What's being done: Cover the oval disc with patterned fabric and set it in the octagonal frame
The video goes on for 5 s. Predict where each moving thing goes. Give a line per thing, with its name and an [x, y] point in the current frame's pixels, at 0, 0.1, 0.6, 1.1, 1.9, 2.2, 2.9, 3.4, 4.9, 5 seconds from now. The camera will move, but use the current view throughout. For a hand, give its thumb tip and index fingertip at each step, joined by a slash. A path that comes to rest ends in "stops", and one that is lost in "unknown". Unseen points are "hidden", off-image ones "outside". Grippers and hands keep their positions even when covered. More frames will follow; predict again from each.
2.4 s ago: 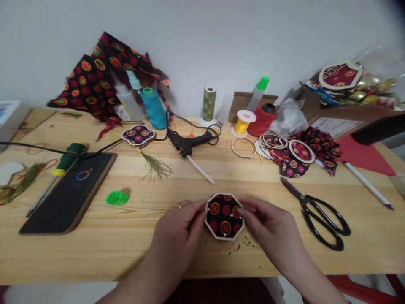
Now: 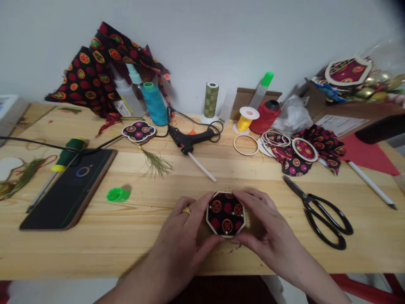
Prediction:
left hand: [215, 230]/[215, 193] [215, 231]/[215, 193] [217, 228]/[219, 194] [215, 229]/[217, 193] [219, 230]/[220, 187] [221, 230]/[220, 186] [223, 230]/[221, 188] stops
right hand: [235, 232]/[233, 195] [235, 233]/[233, 196] [235, 231]/[232, 195] [235, 230]/[233, 195] [236, 228]/[235, 193] [244, 225]/[242, 198] [245, 219]/[238, 204] [244, 220]/[239, 205] [264, 251]/[242, 231] [264, 251]/[242, 231]

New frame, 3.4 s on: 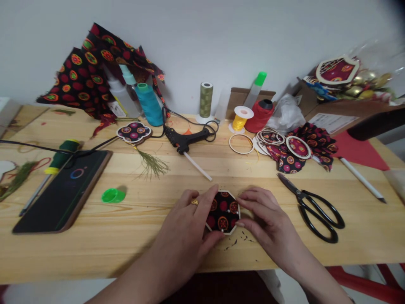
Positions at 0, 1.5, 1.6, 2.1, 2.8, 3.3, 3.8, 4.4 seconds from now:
left hand: [220, 227]/[217, 187] [218, 228]/[218, 188] [218, 227]/[218, 187] [218, 228]/[217, 189] [217, 228]/[218, 189] [219, 228]/[219, 190] [218, 229]/[218, 189] [209, 208]/[203, 179]
right hand: [239, 217]/[234, 203] [259, 248]/[237, 228] [258, 248]/[236, 229] [257, 246]/[236, 231] [254, 246]/[234, 230] [254, 246]/[235, 230] [257, 246]/[235, 229] [259, 237]/[245, 218]

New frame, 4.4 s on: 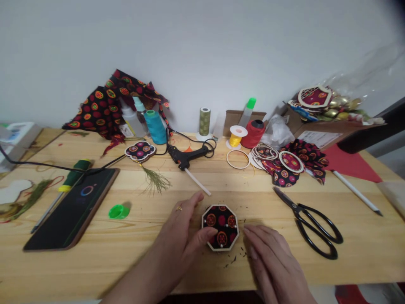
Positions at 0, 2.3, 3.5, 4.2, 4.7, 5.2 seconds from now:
black scissors: [307, 220] [331, 218] stops
left hand: [209, 223]/[203, 194] [210, 182]/[210, 181] [202, 177]/[207, 176] stops
right hand: [258, 252]/[243, 232] [331, 217]/[325, 211] [212, 238]/[204, 217] stops

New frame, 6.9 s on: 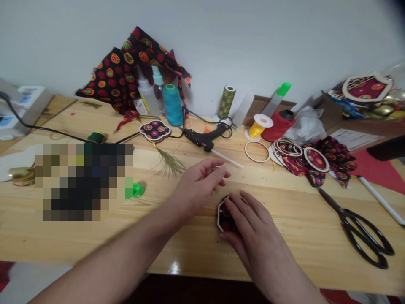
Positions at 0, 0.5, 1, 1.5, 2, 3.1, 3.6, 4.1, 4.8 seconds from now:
left hand: [228, 166]/[228, 164] [221, 215]/[231, 181] [220, 218]/[229, 186] [221, 218]/[230, 187] [226, 224]/[230, 189] [225, 231]/[230, 193] stops
right hand: [226, 226]/[224, 201] [233, 221]/[240, 185] [225, 226]/[235, 187] [256, 234]/[259, 205] [249, 233]/[253, 203] [247, 234]/[252, 203] [247, 234]/[252, 203] [248, 234]/[257, 202] [247, 233]/[252, 203]

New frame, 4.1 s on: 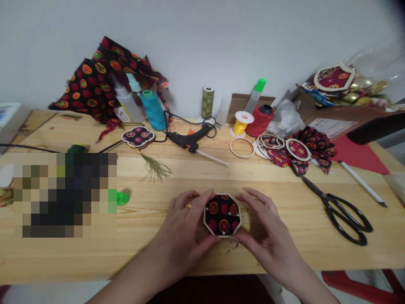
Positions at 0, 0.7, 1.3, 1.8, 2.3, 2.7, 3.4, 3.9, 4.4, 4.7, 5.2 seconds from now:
left hand: [213, 232]/[213, 192] [213, 231]/[213, 193] [212, 229]/[213, 192] [206, 229]/[204, 194] [207, 228]/[206, 195] [217, 229]/[214, 200] [217, 228]/[219, 189] stops
right hand: [234, 230]/[239, 197] [233, 229]/[236, 198] [234, 229]/[236, 199] [234, 228]/[236, 198] [233, 228]/[235, 198] [233, 228]/[236, 199] [234, 228]/[236, 198] [245, 230]/[245, 201] [263, 250]/[248, 247] [262, 248]/[247, 247] [262, 249]/[246, 245]

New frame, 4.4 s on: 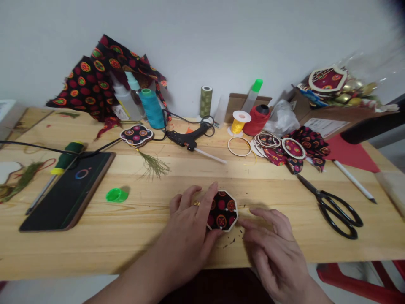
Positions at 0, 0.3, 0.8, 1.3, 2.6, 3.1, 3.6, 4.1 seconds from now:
right hand: [259, 244]/[245, 241] [258, 242]/[243, 241] [258, 243]/[242, 239] [256, 225]/[243, 216] [244, 201]/[243, 209] [283, 199]/[278, 195] [245, 217]/[239, 198] [241, 217]/[235, 198]

